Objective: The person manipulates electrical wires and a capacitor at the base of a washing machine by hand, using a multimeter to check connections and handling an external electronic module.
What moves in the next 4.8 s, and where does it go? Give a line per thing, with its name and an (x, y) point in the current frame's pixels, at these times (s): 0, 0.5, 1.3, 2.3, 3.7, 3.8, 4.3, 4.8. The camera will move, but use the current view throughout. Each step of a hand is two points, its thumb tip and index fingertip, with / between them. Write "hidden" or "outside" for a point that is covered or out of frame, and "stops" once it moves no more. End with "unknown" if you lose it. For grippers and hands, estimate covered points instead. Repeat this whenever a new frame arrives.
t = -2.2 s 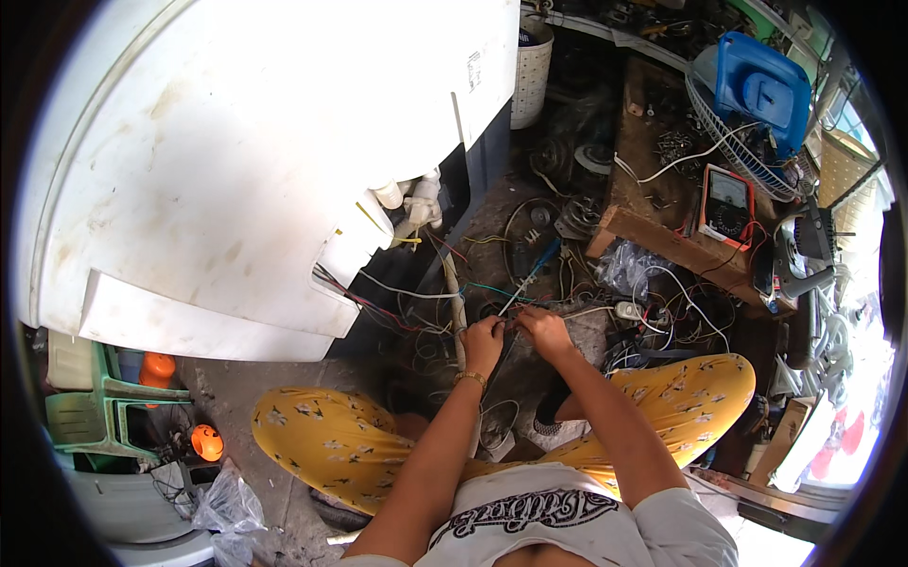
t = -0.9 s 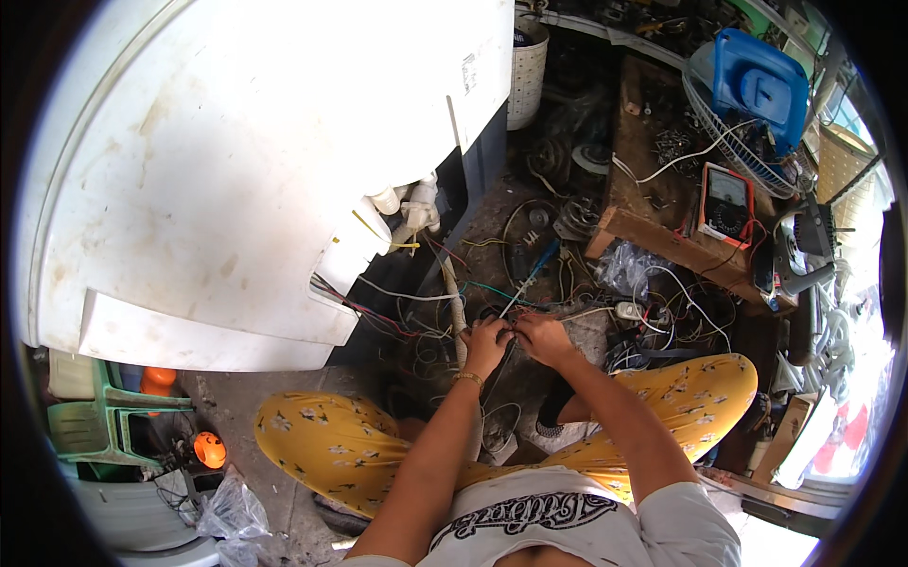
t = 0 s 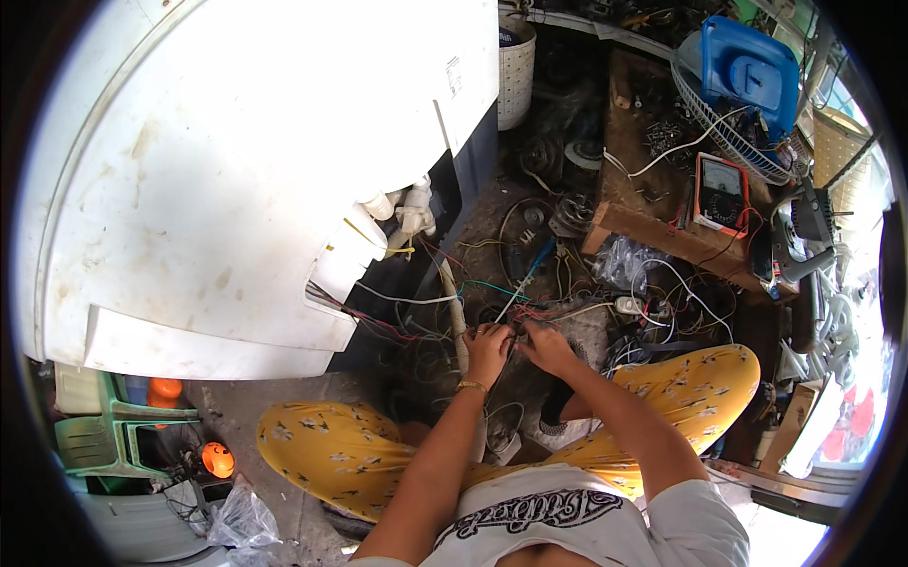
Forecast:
bunch of thin colored electrical wires: (515, 326) (513, 326) (516, 331) (440, 342) (508, 357) (510, 356) (510, 321) (515, 326)
left hand: (511, 340)/(511, 337) (507, 339)/(509, 335) (510, 336)/(506, 328) (437, 359)/(433, 344) (492, 363)/(494, 358) (491, 359)/(493, 355) (497, 328)/(502, 323) (506, 338)/(509, 328)
right hand: (524, 338)/(526, 334) (521, 339)/(528, 337) (521, 334)/(524, 340) (443, 338)/(446, 346) (525, 364)/(525, 358) (535, 362)/(535, 355) (516, 332)/(523, 325) (523, 322)/(525, 320)

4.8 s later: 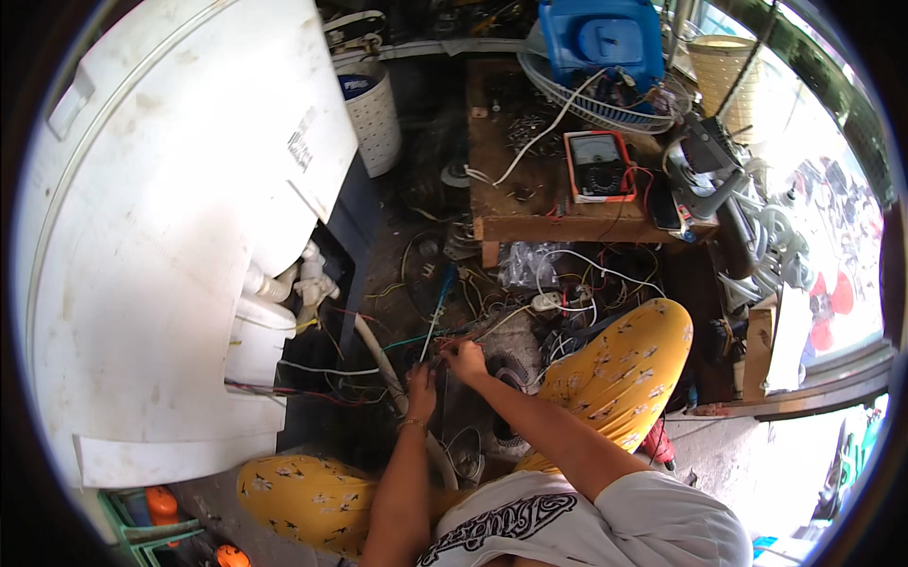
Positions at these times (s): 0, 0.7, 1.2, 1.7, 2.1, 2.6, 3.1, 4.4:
right hand: (438, 354)/(441, 352) (539, 326)/(548, 320) (551, 322)/(561, 316) (578, 357)/(576, 347) (578, 300)/(578, 295) (571, 280)/(573, 278) (551, 283)/(549, 285) (576, 314)/(564, 272)

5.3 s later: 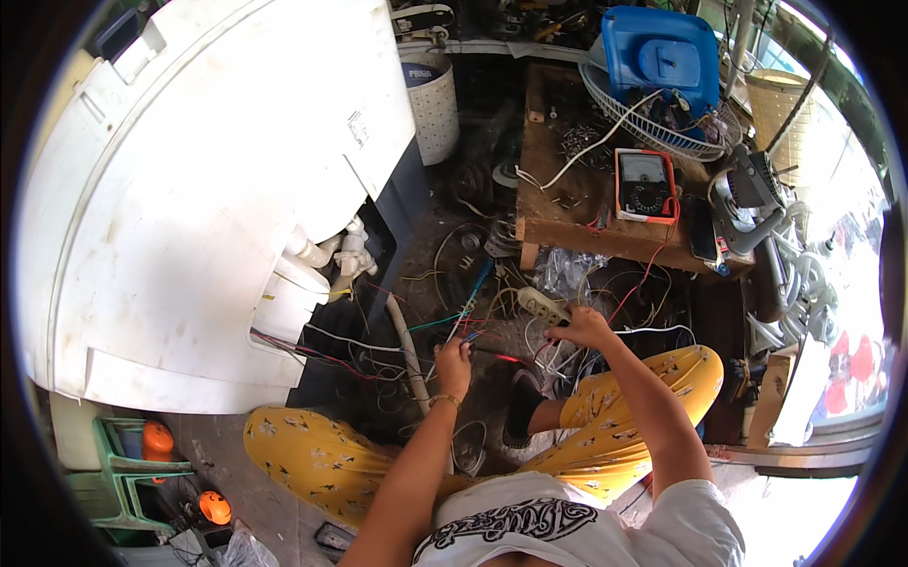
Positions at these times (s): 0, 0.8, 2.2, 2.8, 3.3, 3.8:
bunch of thin colored electrical wires: (465, 342) (468, 319) (471, 311) stops
off-white power strip with white cord: (542, 305) (512, 306) (502, 304) (500, 305) stops
left hand: (468, 344)/(467, 346) (472, 321)/(466, 318) (474, 325)/(475, 325) (473, 324)/(476, 321) (475, 318)/(476, 311) (484, 322)/(476, 314)
right hand: (549, 335)/(570, 313) (512, 337)/(541, 321) (499, 332)/(526, 324) (498, 333)/(523, 323) (496, 336)/(527, 313) (491, 333)/(523, 312)

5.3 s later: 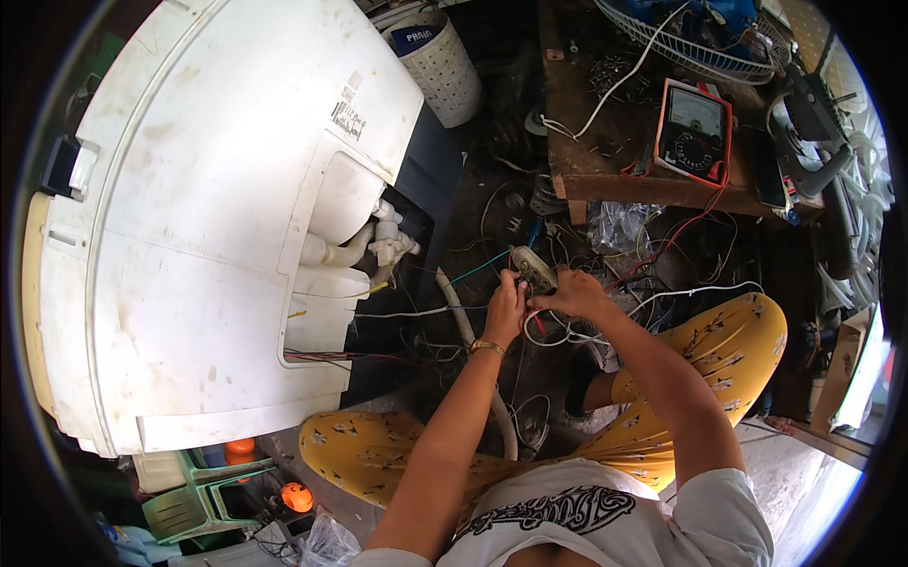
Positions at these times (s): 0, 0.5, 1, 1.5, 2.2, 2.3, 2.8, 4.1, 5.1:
bunch of thin colored electrical wires: (518, 281) (517, 282) (517, 282) (519, 279) (518, 279) (517, 279) (517, 296) (462, 334) (462, 334)
off-white power strip with white cord: (535, 269) (535, 271) (536, 268) (536, 267) (537, 265) (537, 265) (599, 255) (605, 254) (605, 249)
left hand: (524, 282)/(517, 279) (526, 291)/(523, 287) (525, 285)/(519, 281) (527, 291)/(521, 281) (522, 285)/(519, 280) (524, 284)/(520, 279) (518, 304)/(515, 302) outside (425, 401)/(419, 376)
right hand: (533, 307)/(566, 281) (532, 307)/(565, 280) (533, 305)/(564, 279) (529, 306)/(560, 279) (532, 303)/(560, 279) (533, 303)/(561, 278) (592, 281)/(606, 275) (612, 264)/(604, 246) (632, 224)/(635, 230)

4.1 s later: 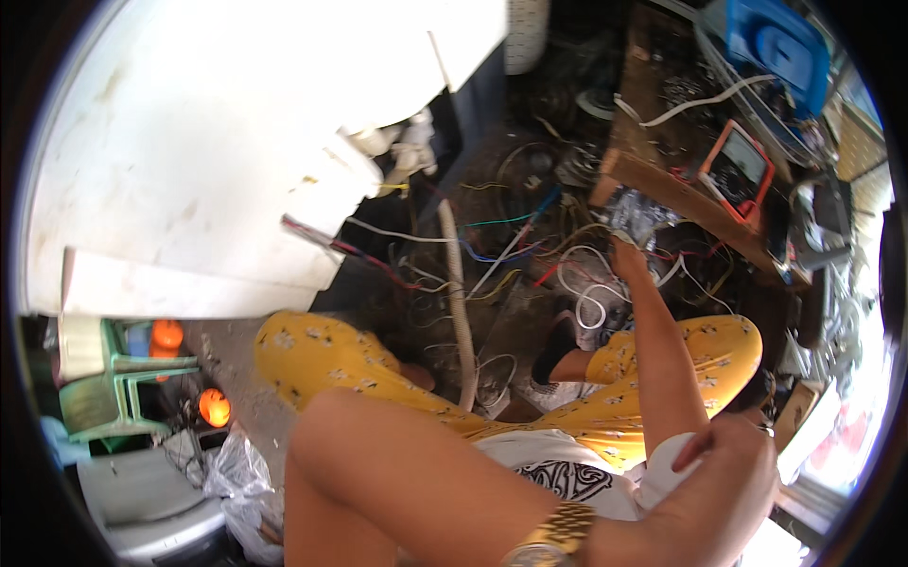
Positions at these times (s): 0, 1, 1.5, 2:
bunch of thin colored electrical wires: (505, 258) (505, 258) (503, 222) (496, 222)
left hand: (665, 535)/(656, 524) (429, 320)/(428, 291) (415, 300)/(418, 269) (441, 306)/(441, 269)
right hand: (616, 255)/(613, 236) (646, 227)/(645, 234) (534, 233)/(538, 222) (509, 241)/(514, 223)

